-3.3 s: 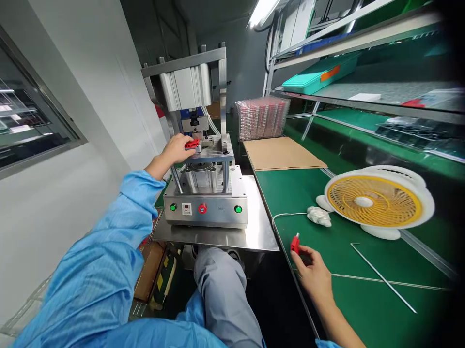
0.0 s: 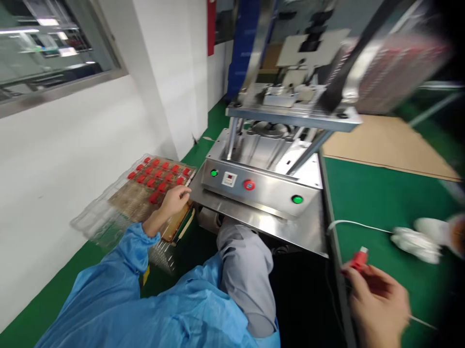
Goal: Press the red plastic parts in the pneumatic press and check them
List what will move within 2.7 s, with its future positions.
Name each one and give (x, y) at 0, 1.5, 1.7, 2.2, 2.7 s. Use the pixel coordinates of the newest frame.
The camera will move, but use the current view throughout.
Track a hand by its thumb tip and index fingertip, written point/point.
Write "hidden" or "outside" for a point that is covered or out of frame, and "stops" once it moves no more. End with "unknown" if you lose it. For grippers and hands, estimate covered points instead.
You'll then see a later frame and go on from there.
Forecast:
red plastic part with metal tip: hidden (272, 102) (271, 95) (279, 86) (284, 87)
left hand: (187, 195)/(191, 193) (263, 113)/(274, 107) (262, 103)/(272, 99) (275, 88)/(279, 86) (280, 88)/(282, 86)

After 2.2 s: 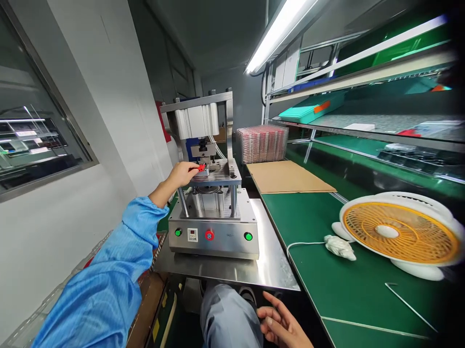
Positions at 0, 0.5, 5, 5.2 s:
right hand: (267, 313)/(262, 294) (266, 314)/(263, 295) (381, 333)/(378, 336) (382, 330)/(380, 336)

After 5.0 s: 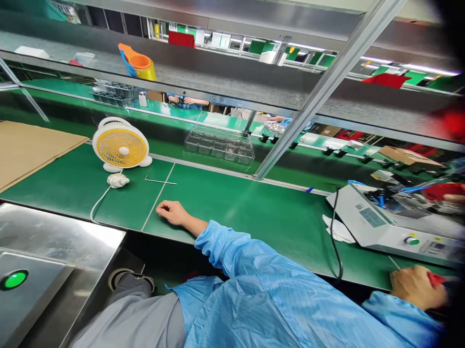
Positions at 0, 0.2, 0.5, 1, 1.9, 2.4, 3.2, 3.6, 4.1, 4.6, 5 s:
right hand: (157, 211)/(157, 213) (156, 210)/(158, 213) (162, 201)/(163, 202) (169, 194)/(168, 195) (172, 197)/(171, 198) (170, 199)/(170, 198) (170, 193)/(169, 195) stops

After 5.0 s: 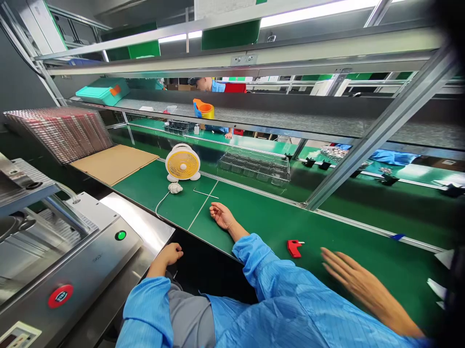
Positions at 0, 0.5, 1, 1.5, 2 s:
red plastic part with metal tip: (294, 247) (294, 247) (292, 246) (227, 235) (188, 234)
left hand: (181, 253)/(181, 253) (182, 254)/(182, 253) (184, 252)/(184, 251) (190, 247)/(191, 245) (195, 241)/(193, 228)
right hand: (215, 203)/(213, 204) (215, 225)/(216, 223) (288, 240)/(298, 239) (229, 242)/(230, 238) (192, 239)/(191, 235)

